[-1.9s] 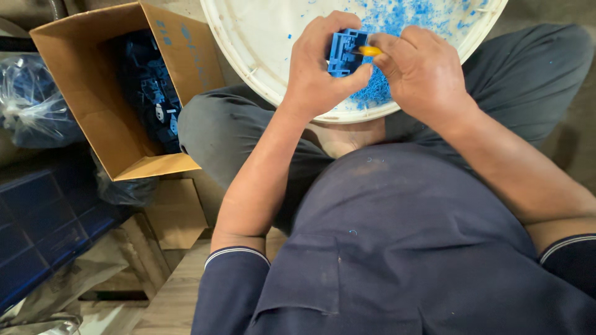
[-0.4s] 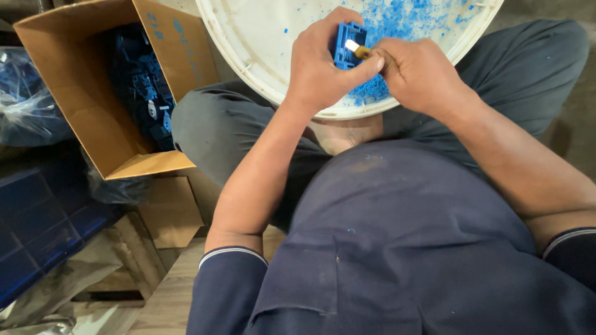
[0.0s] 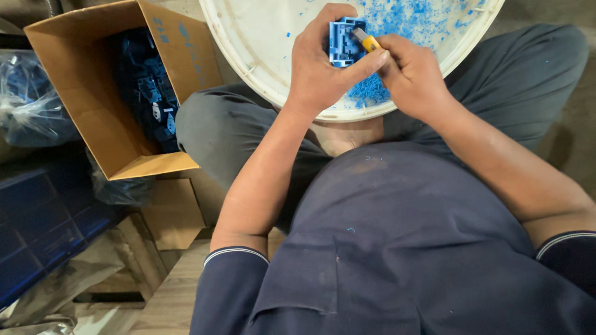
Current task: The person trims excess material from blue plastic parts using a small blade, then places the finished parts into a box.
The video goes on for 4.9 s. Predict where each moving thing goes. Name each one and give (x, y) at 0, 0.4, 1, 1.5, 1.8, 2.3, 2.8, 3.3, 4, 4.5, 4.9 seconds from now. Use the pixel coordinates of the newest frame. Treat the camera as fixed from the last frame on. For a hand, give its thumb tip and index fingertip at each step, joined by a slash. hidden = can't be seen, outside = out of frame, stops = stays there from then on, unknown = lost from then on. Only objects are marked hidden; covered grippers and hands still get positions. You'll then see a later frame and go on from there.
blue plastic housing: (346, 42) (352, 46) (352, 47) (353, 53) (349, 52) (353, 55) (353, 57) (352, 58) (350, 59) (347, 55) (346, 60)
yellow utility knife: (371, 44) (375, 51) (375, 51) (370, 58) (369, 61) (376, 63) (372, 67) (373, 67) (371, 67) stops
left hand: (382, 55)/(358, 21) (382, 63)/(359, 17) (382, 66)/(360, 23) (372, 68)/(362, 28) (366, 73)/(361, 30) (367, 80)/(368, 35) (370, 87)/(366, 43) (374, 84)/(365, 42) (372, 93)/(366, 41) (374, 86)/(363, 36) (365, 99)/(364, 43)
right hand: (379, 55)/(373, 48) (388, 58)/(379, 45) (391, 62)/(381, 44) (379, 62)/(375, 58) (376, 66)/(373, 62) (377, 76)/(383, 60) (377, 78)/(378, 65) (379, 76)/(377, 63) (369, 80)/(377, 65) (371, 77)/(374, 63) (371, 85)/(377, 68)

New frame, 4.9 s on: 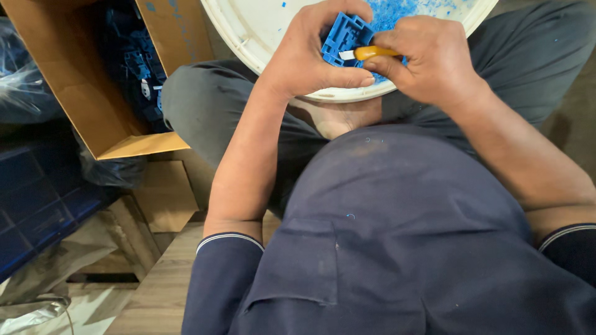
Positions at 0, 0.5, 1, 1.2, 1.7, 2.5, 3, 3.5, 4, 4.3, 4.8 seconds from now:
blue plastic housing: (346, 40) (349, 39) (346, 33) (349, 36) (349, 39) (349, 39) (347, 34) (353, 26) (354, 27) (352, 22) (332, 29)
yellow utility knife: (371, 53) (370, 51) (378, 37) (376, 43) (369, 54) (366, 55) (381, 32) (379, 30) (376, 35) (405, 20) (426, 9)
left hand: (366, 83)/(366, 21) (374, 72)/(368, 17) (377, 68)/(364, 8) (379, 72)/(366, 10) (377, 74)/(367, 15) (372, 78)/(366, 20) (381, 70)/(360, 3) (395, 55)/outside (398, 56)/outside (386, 52)/outside (363, 58)/(339, 10)
right hand: (372, 68)/(379, 49) (371, 61)/(374, 51) (385, 47)/(381, 39) (382, 50)/(382, 46) (375, 61)/(379, 51) (374, 60)/(382, 58) (384, 36)/(387, 37) (392, 43)/(387, 35) (386, 48)/(382, 42) (398, 30)/(392, 32) (409, 20)/(401, 23)

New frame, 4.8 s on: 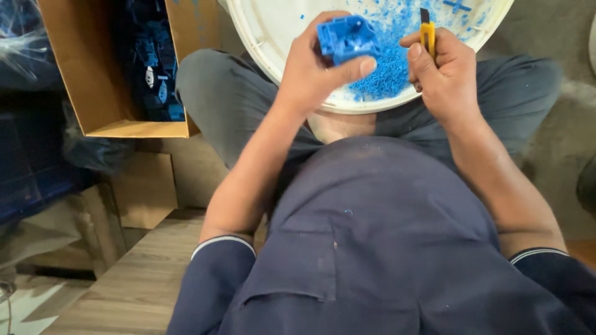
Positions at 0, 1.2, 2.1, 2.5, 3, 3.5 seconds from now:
blue plastic housing: (347, 40) (378, 51) (368, 44) (368, 45) (364, 38) (361, 41)
yellow utility knife: (427, 39) (410, 45) (400, 37) (393, 40) (380, 70) (403, 47)
left hand: (371, 69)/(355, 25) (382, 68)/(372, 34) (368, 53)/(367, 26) (364, 57)/(366, 34) (360, 50)/(362, 27) (365, 53)/(369, 23)
right hand: (412, 46)/(405, 48) (399, 32)/(397, 33) (408, 41)/(405, 37) (401, 45)/(398, 41) (384, 67)/(386, 65) (381, 56)/(390, 40)

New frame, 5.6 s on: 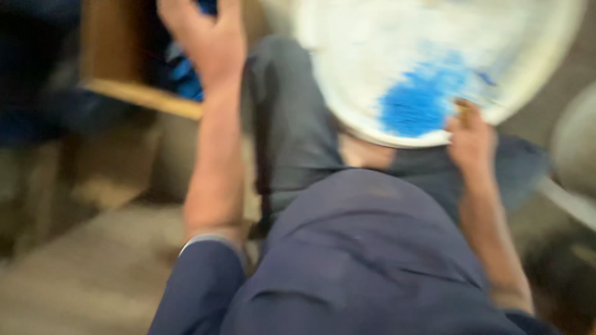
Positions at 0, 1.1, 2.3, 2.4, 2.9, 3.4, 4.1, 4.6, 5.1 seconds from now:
yellow utility knife: (463, 114) outside (448, 72) (442, 75) (438, 73) (435, 75) (431, 79) (423, 90) (434, 85)
blue plastic housing: hidden outside (408, 67) (405, 70) (407, 80) (408, 80) (410, 83) hidden hidden
right hand: (454, 118)/(457, 102) outside (451, 76)/(445, 67) (445, 77)/(439, 70) (439, 77)/(435, 71) (393, 102)/(431, 73) (394, 100)/(430, 89) (395, 97)/(426, 101) (410, 82)/(429, 94)

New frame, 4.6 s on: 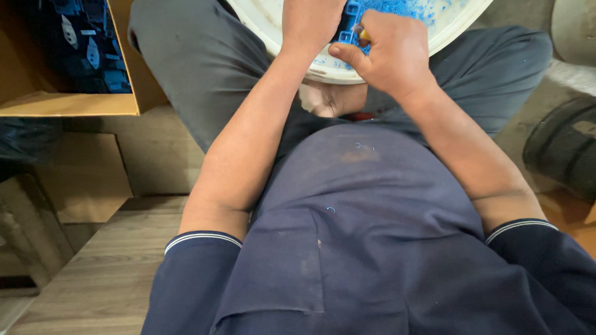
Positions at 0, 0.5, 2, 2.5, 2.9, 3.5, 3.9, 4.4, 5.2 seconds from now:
yellow utility knife: (363, 35) (374, 26) (391, 14) (374, 25) (379, 6) (370, 24) (392, 7) (383, 10) (390, 4)
blue plastic housing: hidden hidden (359, 20) (350, 8) (354, 6) (356, 1) (350, 1) outside outside
right hand: (334, 56)/(371, 46) (345, 33)/(372, 37) (357, 39)/(391, 27) (352, 34)/(379, 39) (347, 31)/(380, 9) (343, 29)/(375, 33) (356, 21)/(383, 16) (351, 22)/(383, 24) (352, 34)/(382, 16)

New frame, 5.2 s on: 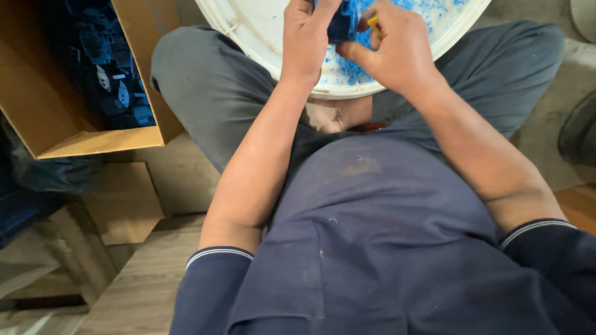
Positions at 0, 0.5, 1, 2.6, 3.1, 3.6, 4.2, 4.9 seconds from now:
yellow utility knife: (373, 21) (365, 27) (363, 28) (357, 29) (353, 37) (352, 47) (367, 30) (365, 34)
blue plastic housing: (343, 21) (342, 36) (341, 37) (339, 36) (339, 34) (339, 33) (335, 17) (337, 18)
left hand: outside outside/(347, 0) outside/(342, 13) (330, 5)/(330, 13) unknown
right hand: (341, 53)/(368, 33) (332, 82)/(364, 29) (330, 80)/(363, 30) (333, 70)/(357, 34) (328, 67)/(348, 32) (325, 66)/(358, 53) (335, 45)/(372, 40) (338, 39)/(374, 46)

